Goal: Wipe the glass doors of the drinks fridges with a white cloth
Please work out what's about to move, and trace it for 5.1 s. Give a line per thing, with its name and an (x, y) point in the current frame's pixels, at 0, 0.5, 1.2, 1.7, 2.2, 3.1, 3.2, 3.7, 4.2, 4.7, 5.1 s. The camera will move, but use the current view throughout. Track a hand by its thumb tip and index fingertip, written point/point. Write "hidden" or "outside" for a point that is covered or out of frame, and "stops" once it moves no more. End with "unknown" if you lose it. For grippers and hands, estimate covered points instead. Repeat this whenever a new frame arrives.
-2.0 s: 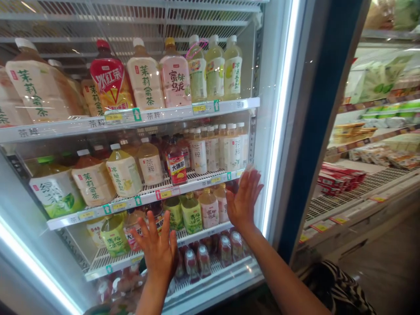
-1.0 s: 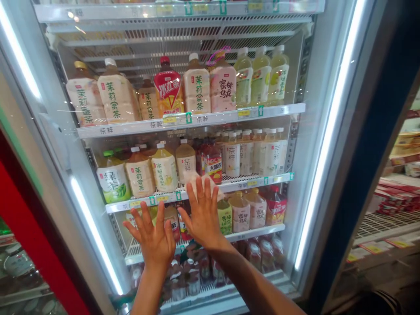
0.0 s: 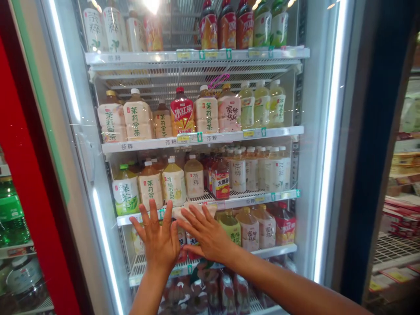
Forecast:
white cloth: (199, 216) (210, 208) (281, 124) (268, 140) (283, 154) (192, 167) (183, 147) (171, 111) (194, 113) (236, 135) (265, 127)
left hand: (172, 222)/(169, 203) (184, 196)/(183, 172) (233, 169)/(248, 143) (245, 164)/(258, 139) (233, 164)/(244, 141) (169, 165)/(173, 139) (159, 166)/(162, 140) (136, 175)/(132, 150) (153, 173)/(155, 148) (193, 169)/(202, 144) unknown
right hand: (181, 243)/(175, 214) (208, 246)/(193, 214) (249, 157)/(263, 119) (247, 173)/(249, 137) (267, 181)/(273, 146) (192, 206)/(170, 174) (178, 187)/(161, 153) (159, 169)/(145, 132) (177, 164)/(171, 123) (220, 179)/(223, 138) (235, 165)/(248, 125)

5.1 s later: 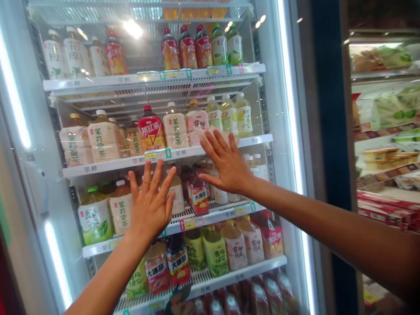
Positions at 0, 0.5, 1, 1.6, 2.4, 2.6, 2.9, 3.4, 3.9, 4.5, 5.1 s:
white cloth: (217, 145) (220, 194) (196, 244) (191, 221) (247, 222) (263, 220) (276, 197) (276, 194) (209, 206) (154, 274) (170, 226)
right hand: (197, 184)/(200, 144) (198, 231)/(209, 198) (174, 263)/(181, 234) (170, 258)/(179, 232) (225, 239)/(239, 218) (239, 235)/(256, 216) (252, 216)/(272, 196) (251, 210)/(273, 191) (187, 234)/(200, 210) (133, 292)/(134, 263) (150, 258)/(155, 231)

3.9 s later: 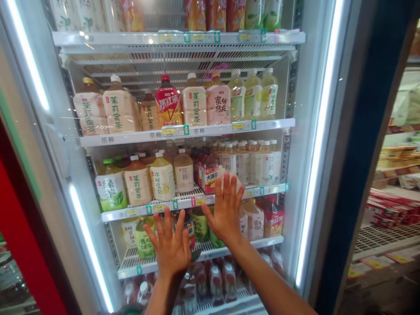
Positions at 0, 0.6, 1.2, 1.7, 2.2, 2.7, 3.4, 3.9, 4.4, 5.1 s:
white cloth: (227, 181) (172, 236) (188, 197) (231, 189) (258, 203) (258, 210) (206, 161) (169, 163) (162, 178) (249, 117)
right hand: (202, 206)/(219, 184) (152, 249)/(154, 226) (168, 223)/(175, 200) (209, 214)/(222, 192) (234, 217)/(251, 198) (234, 219)/(251, 199) (181, 188)/(196, 162) (145, 192)/(152, 164) (143, 201)/(142, 172) (216, 146)/(235, 112)

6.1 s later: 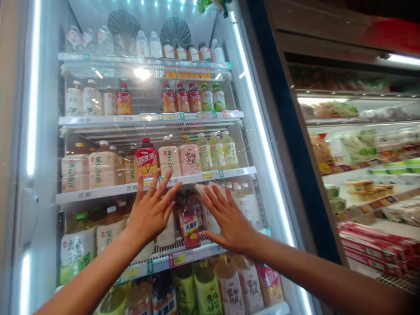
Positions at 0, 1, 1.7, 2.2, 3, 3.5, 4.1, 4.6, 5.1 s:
white cloth: (211, 196) (112, 144) (187, 116) (234, 120) (158, 139) (110, 141) (133, 203) (159, 204) (212, 171)
left hand: (175, 202)/(182, 181) (73, 201)/(66, 175) (135, 175)/(142, 152) (180, 157)/(185, 136) (122, 160)/(123, 139) (78, 173)/(78, 152) (100, 217)/(97, 192) (127, 219)/(126, 193) (165, 216)/(167, 191)
right hand: (202, 220)/(204, 184) (90, 191)/(92, 153) (164, 141)/(170, 111) (214, 137)/(220, 112) (144, 162)/(139, 131) (101, 171)/(92, 142) (137, 236)/(119, 199) (166, 239)/(146, 205) (194, 206)/(196, 172)

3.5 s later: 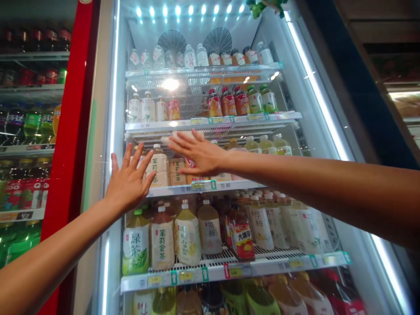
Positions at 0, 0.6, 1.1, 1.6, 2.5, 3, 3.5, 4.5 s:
white cloth: (182, 142) (206, 203) (231, 207) (292, 175) (267, 269) (236, 312) (244, 287) (342, 277)
left hand: (155, 171)/(152, 152) (174, 214)/(176, 189) (202, 219)/(205, 192) (240, 221)/(250, 193) (227, 302)/(230, 272) outside/(185, 285) outside/(201, 287) (294, 299)/(294, 270)
right hand: (175, 170)/(165, 143) (213, 239)/(192, 198) (245, 247)/(218, 207) (269, 213)/(269, 176) (249, 312)/(257, 271) outside/(215, 284) outside/(232, 282) (309, 287)/(329, 260)

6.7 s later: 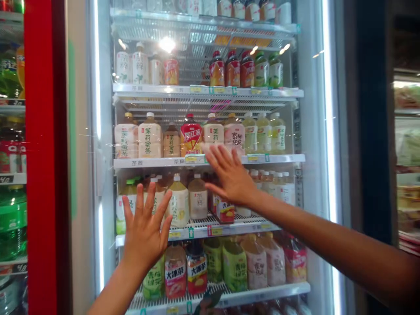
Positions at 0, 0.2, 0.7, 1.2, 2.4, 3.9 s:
white cloth: (219, 155) (223, 185) (272, 193) (320, 114) (213, 115) (313, 127)
left hand: (168, 215)/(170, 192) (193, 197)/(200, 173) (238, 182)/(255, 159) (243, 172)/(259, 148) (161, 173)/(161, 144) (227, 162)/(241, 134)
right hand: (203, 192)/(204, 161) (222, 215)/(212, 182) (276, 220)/(261, 190) (283, 145)/(307, 112) (199, 157)/(194, 117) (278, 155)/(304, 120)

